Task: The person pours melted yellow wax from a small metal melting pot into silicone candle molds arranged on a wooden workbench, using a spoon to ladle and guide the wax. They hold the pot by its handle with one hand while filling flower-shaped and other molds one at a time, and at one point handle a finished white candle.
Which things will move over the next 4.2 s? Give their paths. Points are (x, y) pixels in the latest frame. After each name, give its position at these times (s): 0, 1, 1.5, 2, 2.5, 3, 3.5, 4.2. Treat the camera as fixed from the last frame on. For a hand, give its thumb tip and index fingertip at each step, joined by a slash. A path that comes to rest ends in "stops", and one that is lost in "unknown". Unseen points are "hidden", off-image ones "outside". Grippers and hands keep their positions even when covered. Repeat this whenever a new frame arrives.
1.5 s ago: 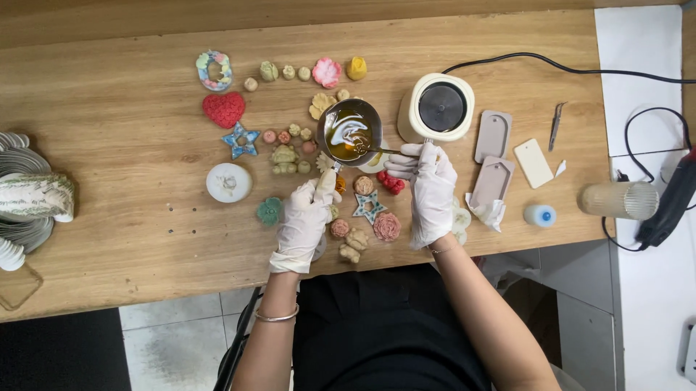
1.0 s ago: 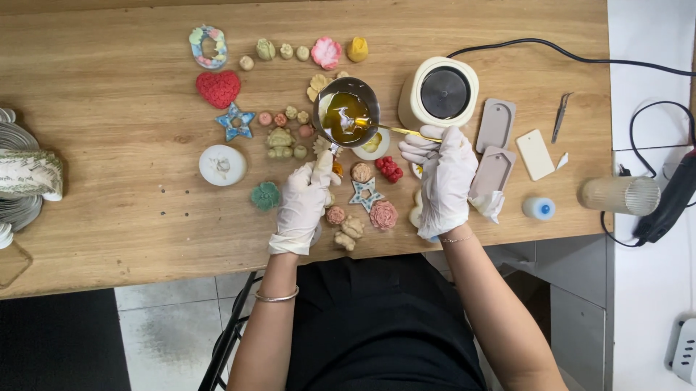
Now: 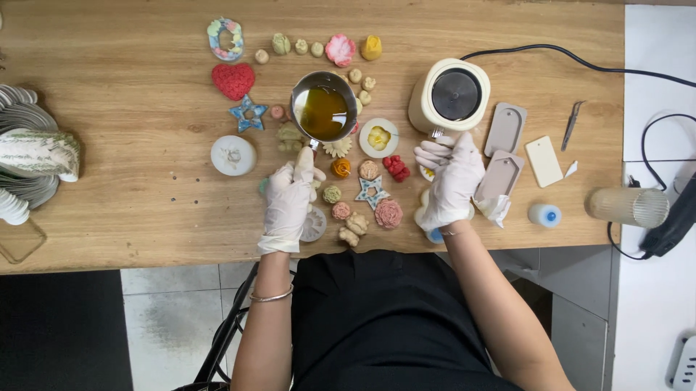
small metal melting pot: (323, 106) (340, 113) (313, 111) (323, 116) (340, 114) (331, 112) (323, 113) (348, 115)
left hand: (308, 152)/(319, 179) (322, 159)/(328, 179) (298, 155)/(309, 183) (306, 161)/(315, 185) (322, 160)/(328, 183) (314, 158)/(322, 180) (307, 157)/(315, 181) (330, 162)/(335, 182)
right hand: (467, 134)/(443, 142) (447, 136)/(421, 136) (443, 141)/(423, 144) (461, 135)/(435, 136) (425, 130)/(402, 134) (459, 131)/(432, 133) (419, 131)/(409, 138) (433, 122)/(408, 129)

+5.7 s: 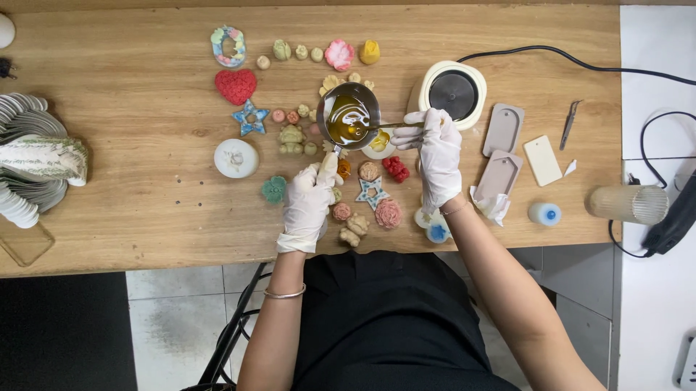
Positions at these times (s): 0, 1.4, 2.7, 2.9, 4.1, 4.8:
small metal melting pot: (348, 115) (348, 115) (335, 115) (346, 114) (330, 114) (354, 113)
left hand: (334, 161)/(338, 184) (334, 158)/(338, 182) (320, 158)/(328, 181) (333, 158)/(338, 181) (316, 157)/(324, 182) (340, 157)/(342, 179)
right hand: (436, 108)/(414, 118) (440, 101)/(420, 112) (435, 110)/(424, 119) (454, 102)/(430, 112) (422, 117)/(415, 126) (435, 105)/(414, 116)

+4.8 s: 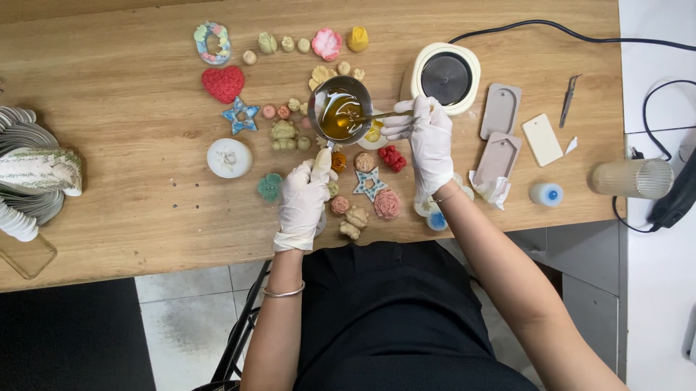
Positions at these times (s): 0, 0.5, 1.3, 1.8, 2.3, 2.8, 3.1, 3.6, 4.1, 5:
small metal melting pot: (340, 110) (326, 115) (332, 115) (336, 117) (317, 116) (333, 114) (336, 113) (334, 112) (320, 113) (338, 114)
long gold spoon: (381, 115) (404, 117) (384, 117) (392, 119) (397, 123) (385, 115) (383, 118) (400, 115) (399, 128) (385, 121)
left hand: (328, 156)/(333, 178) (316, 158)/(323, 182) (321, 159)/(328, 183) (325, 160)/(330, 184) (307, 160)/(316, 184) (322, 159)/(328, 183) (326, 159)/(331, 182) (324, 157)/(330, 181) (309, 169)/(317, 180) (326, 159)/(332, 184)
right hand: (423, 96)/(403, 108) (454, 92)/(432, 103) (430, 100)/(411, 108) (443, 100)/(419, 110) (422, 103)/(414, 114) (438, 97)/(417, 106) (421, 100)/(401, 111) (454, 98)/(429, 107) (421, 112)/(413, 121) (432, 103)/(408, 114)

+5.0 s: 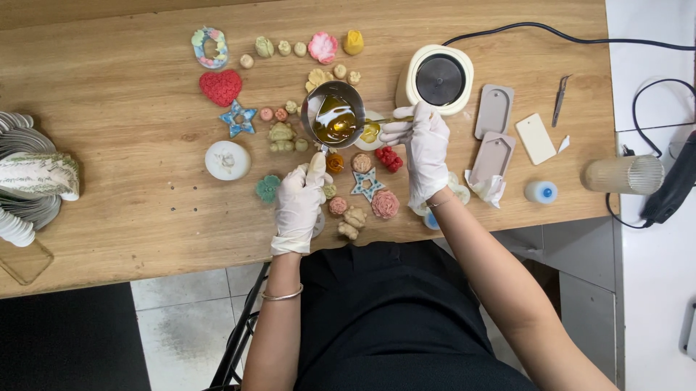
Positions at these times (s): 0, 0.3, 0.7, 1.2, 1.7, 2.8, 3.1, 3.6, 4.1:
small metal melting pot: (333, 114) (323, 113) (316, 116) (319, 116) (317, 118) (314, 124) (315, 124) (319, 124) (292, 120)
long gold spoon: (380, 121) (400, 116) (390, 133) (365, 125) (372, 132) (391, 135) (356, 142) (366, 141) (396, 142)
left hand: (322, 158)/(328, 183) (313, 158)/(320, 181) (305, 160)/(314, 183) (303, 170)/(311, 184) (299, 175)/(306, 181) (296, 177)/(302, 187) (300, 170)/(305, 188) (304, 169)/(310, 186) (284, 166)/(295, 190)
right hand: (425, 103)/(401, 113) (451, 97)/(427, 107) (408, 118)/(402, 126) (407, 116)/(385, 120) (423, 129)/(399, 131) (439, 136)/(418, 141) (407, 142)/(386, 142) (417, 141)/(395, 143) (439, 139)/(419, 142)

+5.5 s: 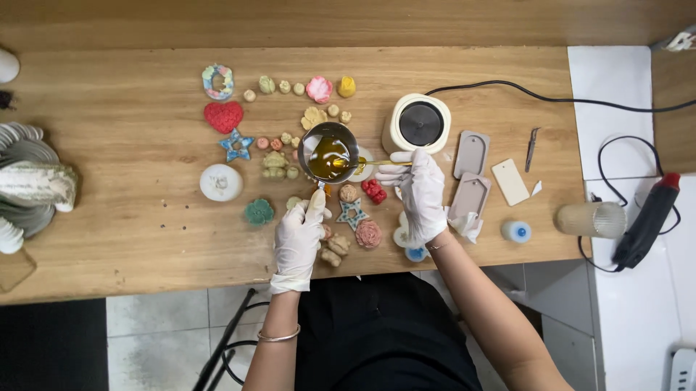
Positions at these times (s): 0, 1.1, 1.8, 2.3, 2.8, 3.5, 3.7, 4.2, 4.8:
small metal melting pot: (328, 153) (299, 137) (310, 137) (298, 126) (306, 129) (320, 133) (315, 133) (308, 141) (328, 145)
long gold spoon: (375, 163) (380, 164) (351, 161) (384, 171) (385, 166) (368, 158) (383, 160) (375, 167) (360, 169)
left hand: (322, 196)/(327, 218) (279, 177)/(283, 196) (291, 176)/(292, 198) (280, 168)/(285, 189) (288, 169)/(290, 193) (299, 173)/(300, 194) (294, 171)/(297, 193) (288, 175)/(290, 199) (304, 179)/(305, 202)
right hand: (421, 151)/(396, 159) (433, 175)/(408, 179) (393, 159)/(375, 163) (428, 172)/(408, 173) (440, 172)/(415, 174) (414, 162)/(394, 163) (431, 167)/(410, 166) (396, 167)/(387, 170) (395, 174)/(378, 174)

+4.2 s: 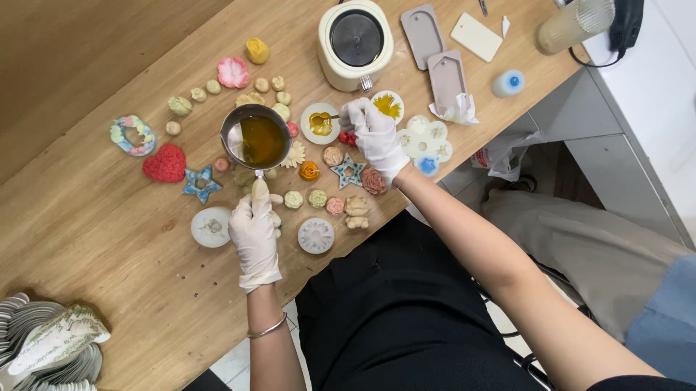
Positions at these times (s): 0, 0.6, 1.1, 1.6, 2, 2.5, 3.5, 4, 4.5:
small metal melting pot: (256, 137) (277, 129) (268, 131) (257, 138) (275, 132) (286, 124) (266, 140) (303, 129) (316, 125)
long gold spoon: (336, 117) (323, 131) (338, 116) (340, 121) (334, 124) (330, 126) (319, 134) (336, 145) (354, 135)
crumpled white tissue: (457, 111) (457, 111) (457, 111) (457, 111) (457, 111) (457, 111) (457, 111) (457, 111) (474, 112)
left hand: (260, 182)/(277, 201) (277, 178)/(293, 196) (270, 179)/(287, 198) (261, 187)/(278, 203) (278, 179)/(293, 198) (288, 175)/(300, 193) (262, 188)/(281, 204) (299, 179)/(318, 196) (322, 180)/(343, 193)
right hand: (356, 105)/(348, 113) (360, 116)/(343, 124) (389, 98)/(367, 108) (384, 97)/(368, 110) (390, 99)/(365, 113) (372, 106)/(352, 118) (371, 118)/(349, 130) (387, 164)/(403, 124) (487, 108)/(489, 94)

